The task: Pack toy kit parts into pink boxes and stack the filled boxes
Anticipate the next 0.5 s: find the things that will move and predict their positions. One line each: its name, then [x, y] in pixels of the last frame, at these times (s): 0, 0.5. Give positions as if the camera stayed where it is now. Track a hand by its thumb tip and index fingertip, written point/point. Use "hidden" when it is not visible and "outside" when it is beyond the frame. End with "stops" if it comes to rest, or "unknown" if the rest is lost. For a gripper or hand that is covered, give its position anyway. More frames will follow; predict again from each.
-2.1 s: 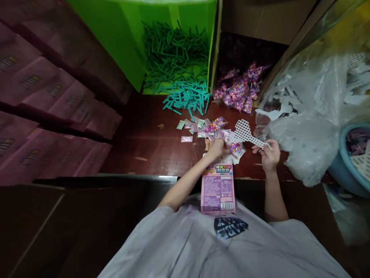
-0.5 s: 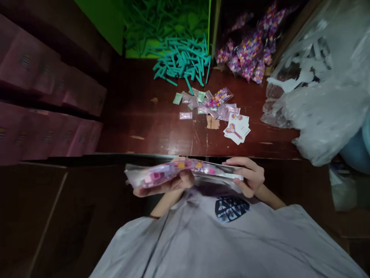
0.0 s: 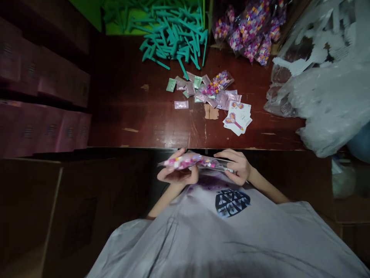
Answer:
pink toy kit box: [211, 177] [216, 158]
right hand: [227, 171]/[229, 174] [232, 146]/[230, 139]

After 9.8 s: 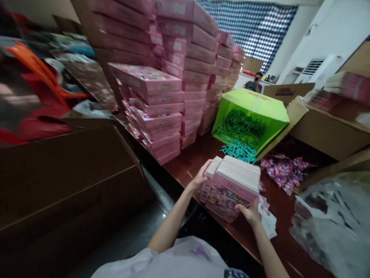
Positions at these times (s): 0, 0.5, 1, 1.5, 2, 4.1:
stack of flat pink boxes: [230, 188] [236, 183] [234, 183] [230, 182] [225, 188] [213, 179]
left hand: [208, 177]/[217, 162] [217, 152]/[219, 167] [232, 158]/[213, 165] [218, 213]/[207, 220] [192, 218]/[185, 223] [199, 184]/[196, 183]

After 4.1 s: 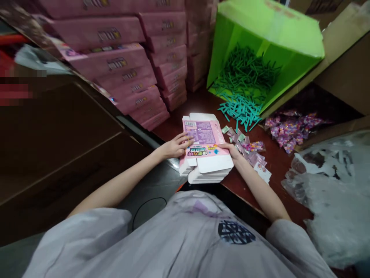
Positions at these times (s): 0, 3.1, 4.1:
stack of flat pink boxes: [205, 147] [202, 140] hidden
left hand: [190, 152]/[187, 150] [186, 156]/[175, 155] unknown
right hand: [219, 147]/[213, 147] [234, 142]/[234, 130] [220, 102]/[223, 95]

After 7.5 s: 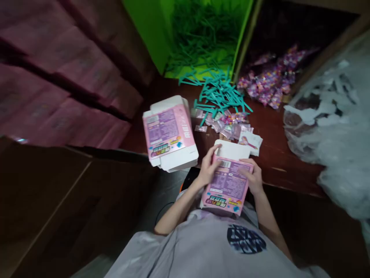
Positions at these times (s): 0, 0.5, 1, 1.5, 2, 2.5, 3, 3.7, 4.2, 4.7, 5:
pink toy kit box: [228, 181] [222, 190] [225, 193] [231, 184] [236, 186] [236, 186] [236, 186] [236, 186] [236, 186] [240, 184] [243, 185]
white picture card: hidden [250, 144] [250, 144] [250, 141] [248, 141] [258, 141] [240, 158] [237, 161] hidden hidden hidden
small pink packet: hidden hidden hidden hidden [225, 133] [224, 135] [229, 148] hidden hidden hidden hidden
teal toy hammer: hidden hidden hidden hidden hidden hidden hidden [210, 112] [232, 138] hidden hidden
clear bag of colorful beads: [235, 119] [235, 119] [235, 119] [235, 119] [235, 119] [235, 119] [235, 119] [235, 119] [234, 118] [240, 125] [224, 151]
white plastic pegboard: hidden hidden hidden hidden hidden hidden hidden [290, 114] [265, 121] [273, 127] [256, 147]
left hand: [221, 160]/[220, 149] [218, 164]/[217, 166] [212, 172]/[216, 172] [257, 225]/[254, 217] [226, 137]/[231, 133] [224, 135]/[227, 133] [227, 150]/[225, 145] [216, 118]/[217, 113] [224, 141]/[227, 138] [234, 156]/[231, 150] [225, 148]/[218, 134]
right hand: [238, 166]/[238, 162] [235, 165]/[233, 164] [249, 167]/[239, 174] [251, 143]/[257, 134] [245, 138]/[246, 129] [261, 135]/[263, 132] [251, 152]/[249, 153] [289, 114]/[287, 110] [237, 124]/[243, 114] [255, 125]/[258, 123] [241, 149]/[240, 146]

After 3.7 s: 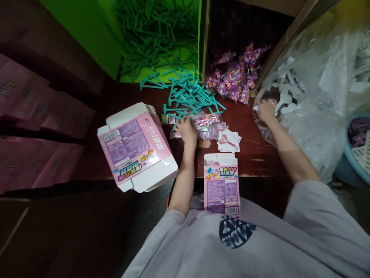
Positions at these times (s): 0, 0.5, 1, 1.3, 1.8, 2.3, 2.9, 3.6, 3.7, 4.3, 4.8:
pink toy kit box: [222, 188] [222, 188] [225, 185] [227, 188] [230, 191] [233, 194] stops
teal toy hammer: [184, 117] [209, 142] hidden hidden hidden hidden hidden hidden hidden hidden hidden
clear bag of colorful beads: [209, 120] [210, 119] [214, 128] [203, 158] [201, 153] [224, 158] [223, 166] [218, 162] [216, 157] [222, 164] hidden
white plastic pegboard: [259, 108] [239, 118] [245, 125] [232, 147] [245, 153] [242, 166] [240, 169] [234, 169] [235, 165] [234, 170] hidden
left hand: [191, 122]/[192, 117] [202, 147]/[204, 143] [216, 159]/[212, 153] [202, 156]/[193, 142] [195, 146]/[190, 142] [223, 158]/[223, 152] [222, 162]/[226, 158] [210, 156]/[202, 154] [205, 159]/[197, 160] [216, 159]/[217, 151] [224, 174]/[219, 180]
right hand: [258, 108]/[256, 105] [214, 125]/[218, 115] [228, 126]/[231, 123] [218, 153]/[218, 149] [237, 154]/[232, 147] [248, 156]/[248, 154] [238, 161]/[239, 158] [238, 160]/[240, 159] [245, 158]/[246, 155] [236, 165]/[235, 167] [235, 173]/[236, 173]

